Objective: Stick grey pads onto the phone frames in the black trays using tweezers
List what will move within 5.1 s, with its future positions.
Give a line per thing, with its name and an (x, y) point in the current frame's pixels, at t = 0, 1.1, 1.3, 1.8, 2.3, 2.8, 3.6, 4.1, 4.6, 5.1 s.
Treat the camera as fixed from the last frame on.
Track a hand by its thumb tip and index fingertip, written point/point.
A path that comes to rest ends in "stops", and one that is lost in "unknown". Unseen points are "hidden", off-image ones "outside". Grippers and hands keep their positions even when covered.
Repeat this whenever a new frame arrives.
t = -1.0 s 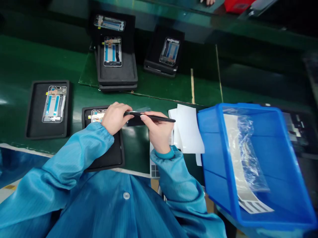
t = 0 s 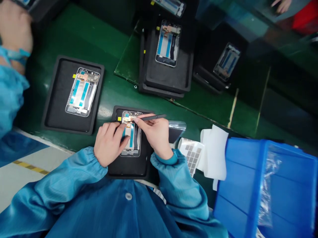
black tweezers: (150, 118) (156, 122) (194, 146) (209, 187) (206, 197) (206, 197) (208, 192) (171, 167) (152, 133) (150, 129)
small grey pad: hidden hidden hidden hidden (184, 183) (184, 183) (173, 181) (143, 163) (129, 128) (129, 125)
left hand: (128, 136)/(126, 126) (127, 135)/(130, 122) (126, 131)/(127, 119) (182, 172)/(184, 165) (178, 170)/(187, 162) (178, 171)/(187, 162) (173, 176)/(169, 177) (141, 157)/(140, 155) (121, 135)/(122, 128) (121, 135)/(122, 128)
right hand: (134, 118)/(136, 119) (142, 120)/(144, 119) (172, 141)/(176, 138) (193, 178)/(196, 176) (191, 188)/(194, 187) (190, 188)/(194, 188) (185, 185)/(193, 185) (153, 164)/(156, 163) (137, 129)/(139, 129) (136, 125)/(137, 126)

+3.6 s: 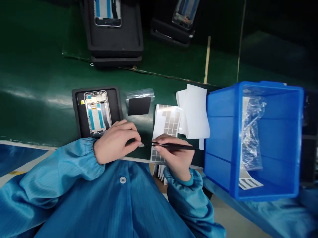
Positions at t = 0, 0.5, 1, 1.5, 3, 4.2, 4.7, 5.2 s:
black tweezers: (171, 146) (134, 133) (112, 106) (111, 103) (131, 119) (204, 148) (214, 87) (203, 121)
black tray with phone frame: (98, 118) (98, 118) (98, 118) (98, 118) (98, 122) (2, 98) stops
black tray with phone frame: (178, 15) (178, 15) (178, 15) (178, 15) (178, 15) outside (197, 22) (224, 48)
small grey pad: (142, 145) (110, 137) (92, 108) (92, 106) (94, 108) hidden hidden hidden
left hand: (140, 141)/(139, 144) (106, 132)/(107, 131) (88, 118)/(88, 112) (88, 118)/(89, 111) (87, 119)/(89, 110) (178, 53)/(176, 42) (192, 68)/(187, 65) (162, 77)/(155, 79)
right hand: (153, 146)/(157, 143) (119, 135)/(122, 134) (98, 106)/(102, 106) (97, 104)/(100, 104) (116, 117)/(120, 116) (194, 142)/(190, 139) (234, 63)/(210, 76) (212, 74)/(199, 75)

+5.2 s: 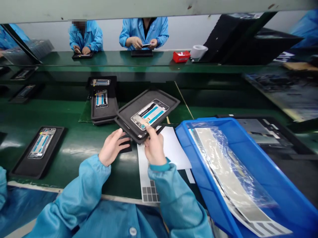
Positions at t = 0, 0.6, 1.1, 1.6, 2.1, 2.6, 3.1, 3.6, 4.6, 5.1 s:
black tweezers: (160, 151) (158, 189) (152, 170) (152, 154) (149, 152) (146, 152) (140, 153) (140, 142) (94, 145) (94, 145)
clear film with black pads: (126, 145) (126, 145) (126, 143) (132, 151) (130, 153) (130, 154) (129, 154) (124, 142) (123, 138) (123, 138)
black tray with phone frame: (148, 114) (83, 167) (92, 164) stops
left hand: (121, 128)/(124, 129) (85, 135)/(86, 137) (125, 142)/(125, 134) (133, 145)/(133, 145) (132, 146)/(131, 148) (130, 147)/(128, 148) (127, 148)/(125, 149) (120, 139)/(119, 129) (79, 158)/(81, 149) (80, 158)/(81, 149)
right hand: (145, 125)/(144, 125) (154, 177)/(145, 188) (141, 172)/(141, 170) (139, 152)/(142, 148) (138, 150)/(139, 146) (135, 150)/(137, 148) (130, 151)/(132, 149) (128, 140)/(134, 139) (86, 147)/(89, 147) (86, 147)/(89, 147)

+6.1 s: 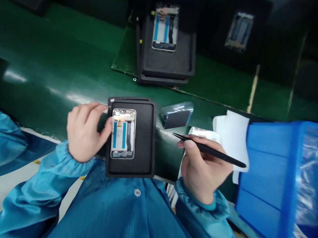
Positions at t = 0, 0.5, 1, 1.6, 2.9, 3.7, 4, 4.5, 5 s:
black tweezers: (210, 150) (225, 177) (228, 178) (232, 181) (171, 144) (140, 127) (140, 127) (141, 128) (153, 134)
small grey pad: hidden hidden (201, 163) (201, 164) (140, 139) (118, 124) (118, 125) (119, 125) hidden
left hand: (112, 122)/(111, 111) (194, 160)/(195, 155) (189, 159)/(197, 150) (189, 159)/(196, 150) (118, 129)/(121, 126) (110, 129)/(112, 125) (110, 129)/(112, 126) (114, 133)/(117, 125) (114, 133)/(122, 126)
right hand: (182, 139)/(190, 138) (207, 169)/(211, 167) (210, 169)/(214, 166) (214, 171)/(218, 170) (149, 140)/(154, 138) (125, 125)/(128, 124) (125, 126)/(128, 125) (125, 125)/(128, 125) (136, 130)/(140, 129)

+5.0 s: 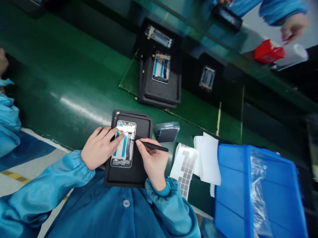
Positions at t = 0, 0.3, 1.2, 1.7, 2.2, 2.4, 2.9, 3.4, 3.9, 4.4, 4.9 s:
black tweezers: (152, 145) (153, 148) (171, 160) (211, 185) (220, 184) (222, 181) (221, 169) (216, 167) (211, 166) stops
clear film with black pads: (167, 132) (167, 132) (167, 132) (167, 132) (169, 133) (171, 133) (180, 149) (179, 150) (175, 148) (175, 153) (176, 154)
black tray with phone frame: (129, 149) (129, 149) (126, 147) (85, 104) stops
left hand: (116, 142)/(124, 135) (117, 143)/(121, 136) (111, 137)/(105, 133) (95, 95)/(83, 89) (168, 132)/(170, 125) (175, 135)/(175, 124) (184, 147)/(181, 146) (182, 147)/(180, 147) (178, 145)/(175, 145) (178, 147)/(175, 148) (179, 148)/(176, 148)
right hand: (138, 141)/(140, 140) (140, 143)/(141, 141) (162, 156)/(162, 153) (194, 177)/(196, 173) (203, 177)/(207, 174) (205, 173)/(208, 171) (205, 160)/(213, 159) (200, 159)/(206, 157) (195, 157)/(200, 156) stops

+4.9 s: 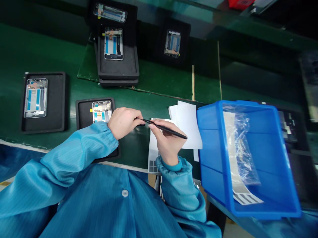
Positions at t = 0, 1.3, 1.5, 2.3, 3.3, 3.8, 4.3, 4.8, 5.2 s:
black tweezers: (164, 128) (165, 130) (164, 129) (143, 116) (114, 106) (114, 107) (131, 113) (184, 155) (182, 160)
clear film with black pads: (140, 126) (139, 127) (139, 127) (117, 118) stops
left hand: (142, 120)/(141, 122) (142, 120)/(140, 121) (142, 120)/(139, 121) (100, 112)/(101, 105) (97, 119)/(97, 110) (97, 120)/(98, 110) (97, 120)/(100, 109) (149, 147)/(152, 142) (155, 153)/(161, 142)
right hand: (150, 125)/(154, 122) (150, 126)/(155, 123) (149, 125)/(154, 122) (128, 115)/(132, 113) (101, 106)/(106, 107) (101, 107)/(106, 108) (117, 112)/(122, 110) (169, 150)/(173, 148) (170, 156)/(172, 154)

